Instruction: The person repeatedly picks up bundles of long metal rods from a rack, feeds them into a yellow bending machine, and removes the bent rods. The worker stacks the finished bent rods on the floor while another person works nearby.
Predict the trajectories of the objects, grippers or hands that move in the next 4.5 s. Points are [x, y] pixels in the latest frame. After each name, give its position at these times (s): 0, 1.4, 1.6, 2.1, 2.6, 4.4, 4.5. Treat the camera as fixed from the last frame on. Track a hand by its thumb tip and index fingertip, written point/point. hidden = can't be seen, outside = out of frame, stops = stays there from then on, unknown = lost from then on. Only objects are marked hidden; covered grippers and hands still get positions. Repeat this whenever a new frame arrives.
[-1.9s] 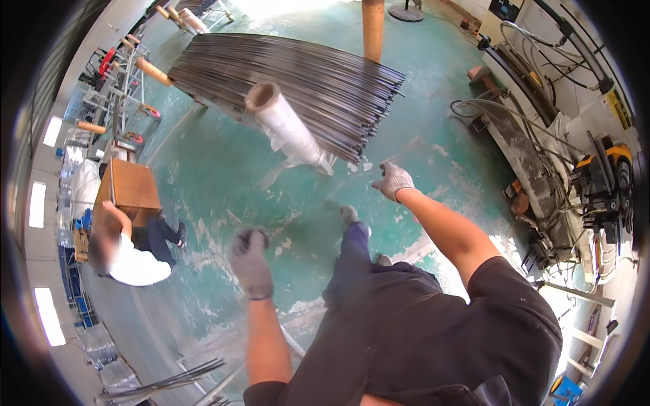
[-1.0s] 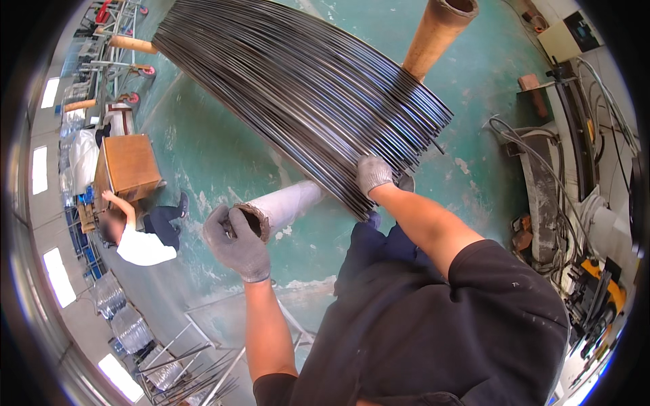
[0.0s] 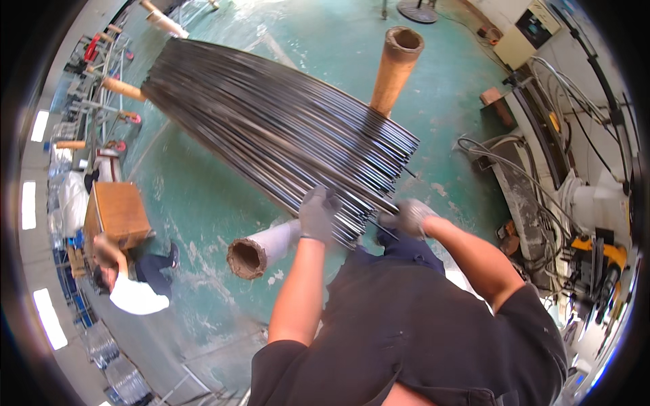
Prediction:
bundle of dark metal rods: [279, 150] [547, 286] [567, 286] [597, 276] [596, 287] [584, 291] [586, 292]
left hand: [319, 186]/[325, 187] [568, 256]/[568, 250] [595, 221]/[594, 213] [595, 139]/[594, 146] [582, 135]/[584, 142] [590, 181]/[590, 185] [592, 185]/[591, 188]
right hand: [382, 222]/[400, 223] [544, 303]/[545, 298] [557, 310]/[557, 306] [589, 311]/[586, 309] [590, 311]/[590, 307] [569, 306]/[566, 300] [570, 302]/[566, 296]

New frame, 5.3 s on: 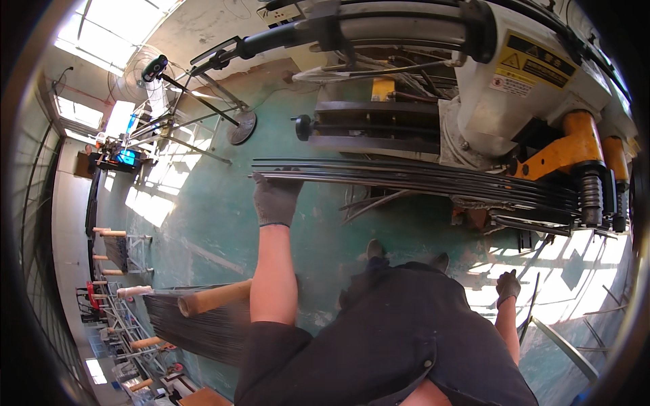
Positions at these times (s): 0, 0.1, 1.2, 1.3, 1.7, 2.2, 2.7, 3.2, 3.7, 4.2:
bundle of dark metal rods: [569, 201] [566, 201] [556, 208] [561, 205] [564, 210] stops
left hand: [253, 174]/[279, 161] [229, 172]/[254, 167] [251, 135]/[280, 142] [248, 137]/[277, 143] [278, 193]/[290, 194] [399, 243]/[394, 239] [388, 227]/[388, 230] [376, 238]/[374, 241] [394, 235]/[393, 239] [445, 136]/[452, 131]
right hand: [500, 283]/[502, 284] [487, 291]/[490, 291] [472, 277]/[463, 282] [470, 273]/[462, 279] [478, 268]/[470, 276] [498, 253]/[496, 259] [483, 294]/[479, 302] [478, 290]/[478, 291] [485, 290]/[485, 292] [590, 237]/[586, 230]

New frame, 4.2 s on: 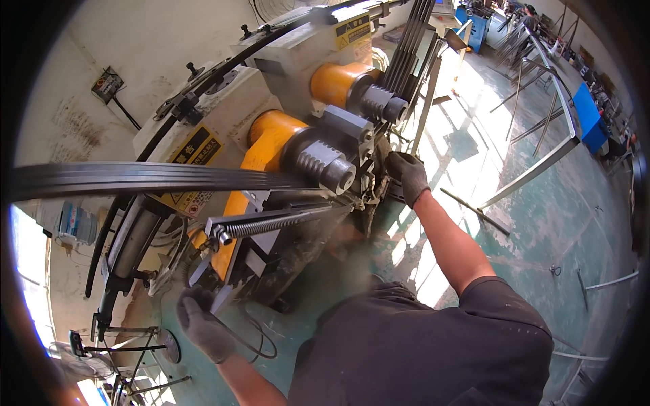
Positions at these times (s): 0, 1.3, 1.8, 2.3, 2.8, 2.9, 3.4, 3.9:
left hand: [185, 300]/[189, 290] outside outside outside [213, 30]/[208, 20] [216, 36]/[213, 22] outside [275, 2]/outside
right hand: [395, 154]/[389, 155] [352, 139]/[353, 131] [349, 139]/[351, 133] [354, 139]/[352, 138] [364, 132]/[359, 141] [370, 130]/[365, 139] [368, 137]/[362, 141] [369, 134]/[362, 135]

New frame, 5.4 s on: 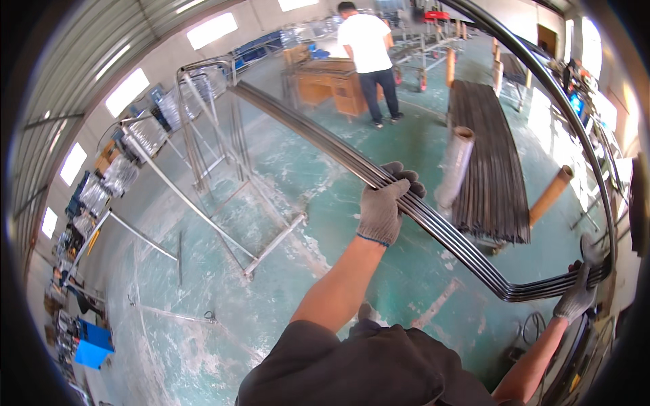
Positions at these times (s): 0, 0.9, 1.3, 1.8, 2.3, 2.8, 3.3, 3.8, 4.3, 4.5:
bundle of dark metal rods: [543, 289] [331, 30] [256, 33] [196, 61] [200, 119] [197, 119] [207, 114] stops
left hand: [404, 185]/[400, 169] [258, 127]/[258, 125] [246, 131]/[248, 125] [234, 119]/[239, 118] [227, 144]/[229, 147] [234, 140]/[226, 140] [221, 154]/[220, 154] [298, 184]/[300, 185] [407, 129]/[408, 130] [454, 118]/[453, 118]
right hand: [587, 262]/[586, 260] [299, 9]/[309, 6] [211, 33]/[214, 26] [186, 58]/[186, 54] [186, 64]/[186, 60] [184, 67]/[186, 64] [219, 86]/[220, 85] [307, 162]/[309, 163] [447, 238]/[455, 244] [474, 272]/[475, 288]

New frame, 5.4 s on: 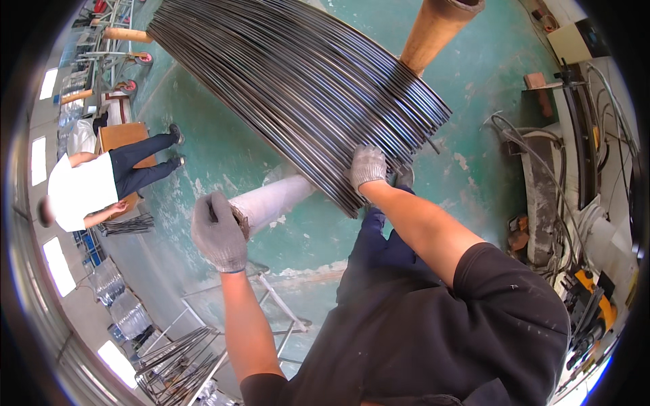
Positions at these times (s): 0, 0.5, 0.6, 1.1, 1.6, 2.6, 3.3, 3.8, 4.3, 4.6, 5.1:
bundle of dark metal rods: hidden [295, 110] [296, 111] [293, 114] [290, 115] [427, 249] [556, 321] [577, 326] [578, 328] [577, 333] [572, 338]
left hand: [219, 196]/[221, 200] [216, 185]/[221, 194] [215, 182]/[218, 192] [210, 178]/[214, 185] [215, 191]/[215, 190] [385, 182]/[387, 186] [606, 291]/[608, 284] [629, 226]/[628, 226] [620, 228]/[617, 233] [614, 256]/[611, 259] [615, 220]/[614, 224]
right hand: [348, 170]/[362, 154] [354, 168]/[362, 159] [357, 165]/[361, 159] [356, 169]/[365, 156] [347, 150]/[352, 158] [483, 324]/[485, 326] [532, 333]/[535, 331] [557, 352]/[557, 347] [573, 339]/[575, 335] [572, 338]/[573, 333] [565, 346]/[566, 338]

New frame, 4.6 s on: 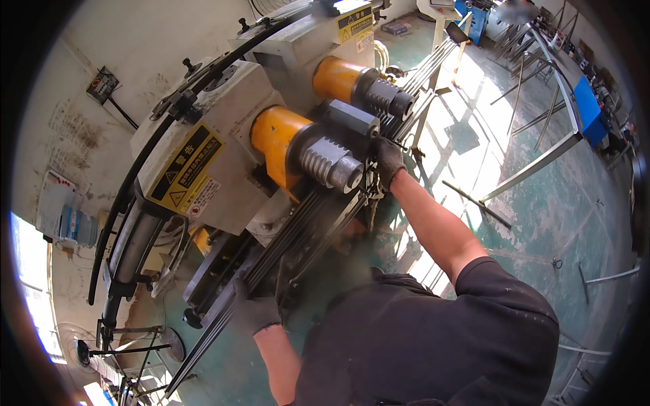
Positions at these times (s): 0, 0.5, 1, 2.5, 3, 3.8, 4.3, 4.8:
bundle of dark metal rods: [364, 162] [376, 156] [374, 156] [325, 207] [354, 173] [343, 170] stops
left hand: [236, 280]/[242, 269] [218, 306]/[222, 296] [250, 273]/[255, 262] [169, 369]/[178, 359] [169, 370]/[177, 357] [222, 367]/[232, 361] [281, 312]/[280, 310] [289, 318]/[289, 315]
right hand: [375, 136]/[369, 136] [396, 136]/[386, 141] [400, 155]/[393, 157] [391, 271]/[392, 276] [371, 285]/[374, 290] [373, 269]/[378, 276] [375, 240]/[381, 240] [404, 291]/[413, 294]

